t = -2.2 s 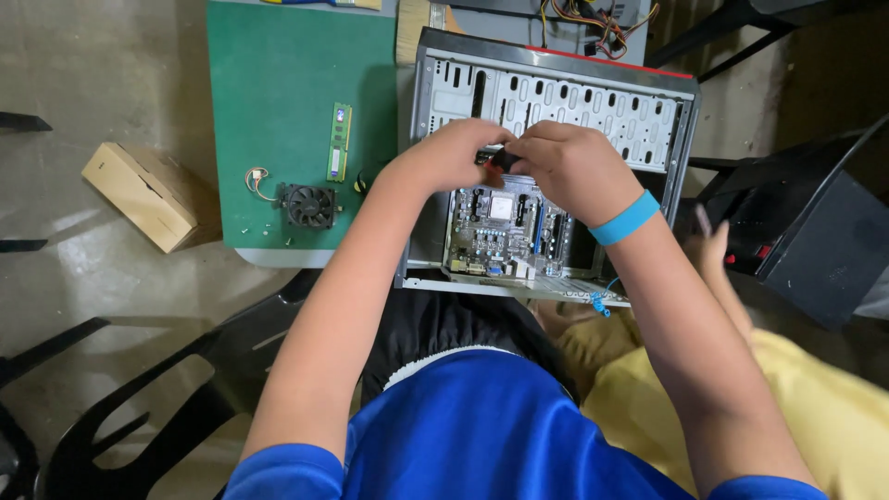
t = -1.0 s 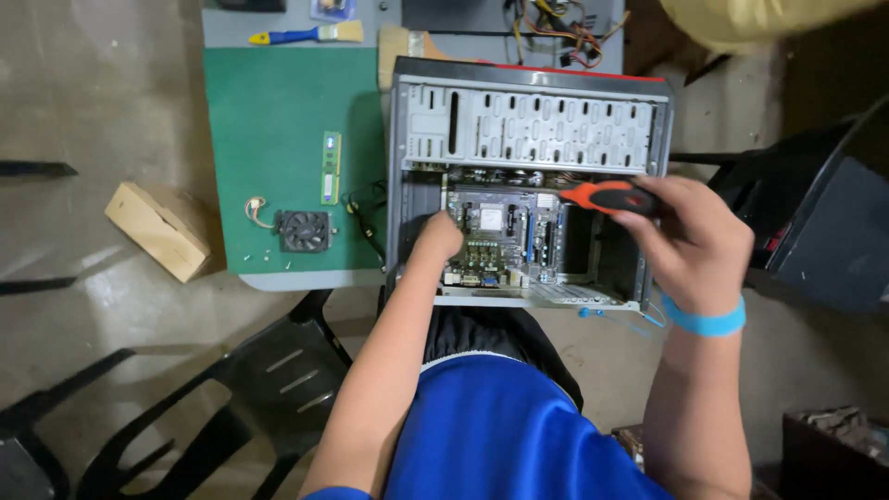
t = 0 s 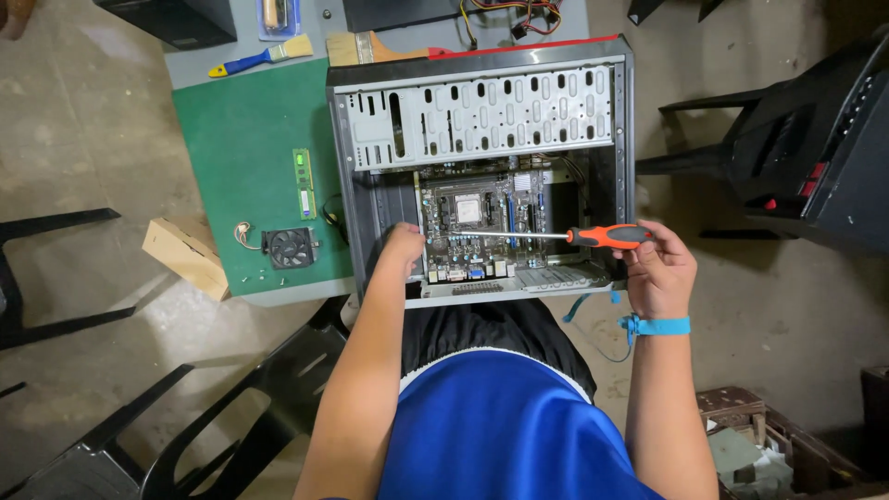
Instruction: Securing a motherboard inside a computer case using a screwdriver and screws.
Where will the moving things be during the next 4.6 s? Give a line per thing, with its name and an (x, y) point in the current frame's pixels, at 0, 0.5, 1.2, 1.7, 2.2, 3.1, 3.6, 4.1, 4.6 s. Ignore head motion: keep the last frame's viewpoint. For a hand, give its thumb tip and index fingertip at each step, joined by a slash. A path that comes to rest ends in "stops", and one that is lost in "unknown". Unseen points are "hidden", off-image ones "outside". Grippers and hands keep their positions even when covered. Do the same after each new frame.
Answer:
orange and black screwdriver: (572, 236) (574, 233) (575, 232) (574, 234) (572, 234) (627, 258) (564, 260) stops
left hand: (423, 240)/(418, 232) (420, 236)/(417, 231) (427, 243)/(421, 237) (420, 244)/(419, 237) (418, 242)/(415, 234) (481, 229)/(487, 235) (515, 260)/(515, 253) (491, 244)/(486, 247) (425, 250)/(413, 248)
right hand: (646, 240)/(644, 221) (646, 238)/(646, 221) (648, 238)/(647, 221) (646, 239)/(647, 222) (645, 240)/(646, 223) (691, 274)/(706, 255) (594, 276)/(588, 255) stops

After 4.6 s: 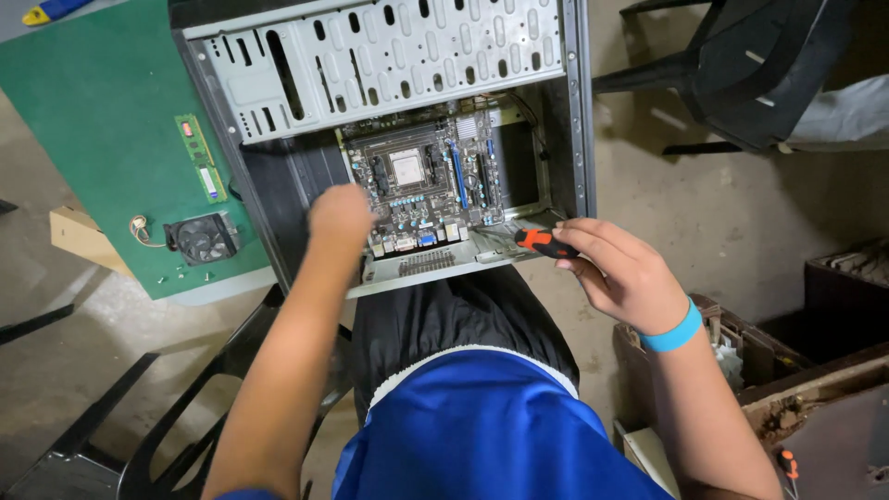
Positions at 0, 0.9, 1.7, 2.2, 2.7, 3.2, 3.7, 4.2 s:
left hand: (372, 221)/(357, 220) (377, 222)/(357, 235) (428, 229)/(458, 216) stops
right hand: (560, 255)/(551, 233) (558, 259)/(549, 234) (560, 265)/(553, 241) (558, 267)/(550, 247) (555, 266)/(548, 247) (559, 266)/(550, 249) (555, 264)/(546, 247) (562, 263)/(531, 267)

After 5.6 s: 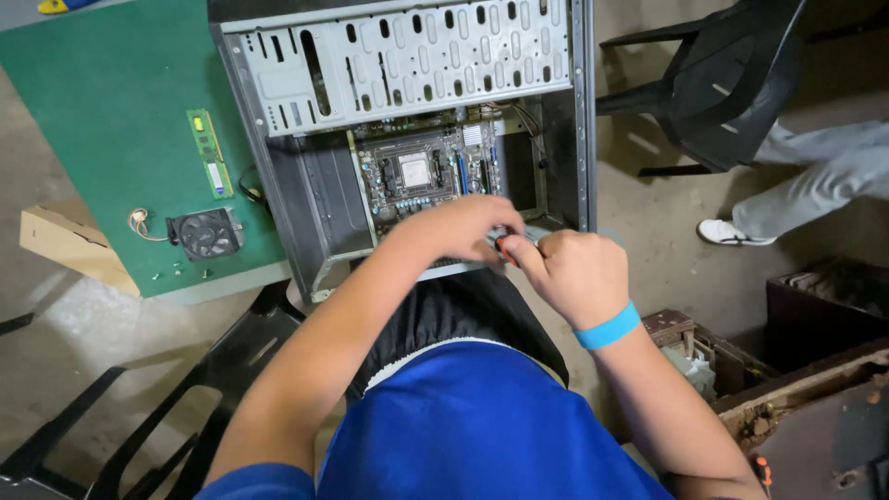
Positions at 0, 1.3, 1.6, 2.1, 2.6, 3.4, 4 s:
orange and black screwdriver: (504, 247) (520, 247) (526, 246) (528, 248) (530, 255) (524, 248) hidden
left hand: (507, 274)/(524, 239) (524, 295)/(546, 245) (531, 283)/(541, 240) (526, 278)/(542, 245) (523, 282)/(539, 249) (533, 278)/(547, 242) (291, 250)/(276, 176)
right hand: (512, 241)/(554, 275) (555, 259)/(550, 266) (552, 254)/(551, 263) (546, 258)/(551, 267) (544, 271)/(532, 244) (538, 269)/(529, 252) (594, 268)/(612, 228)

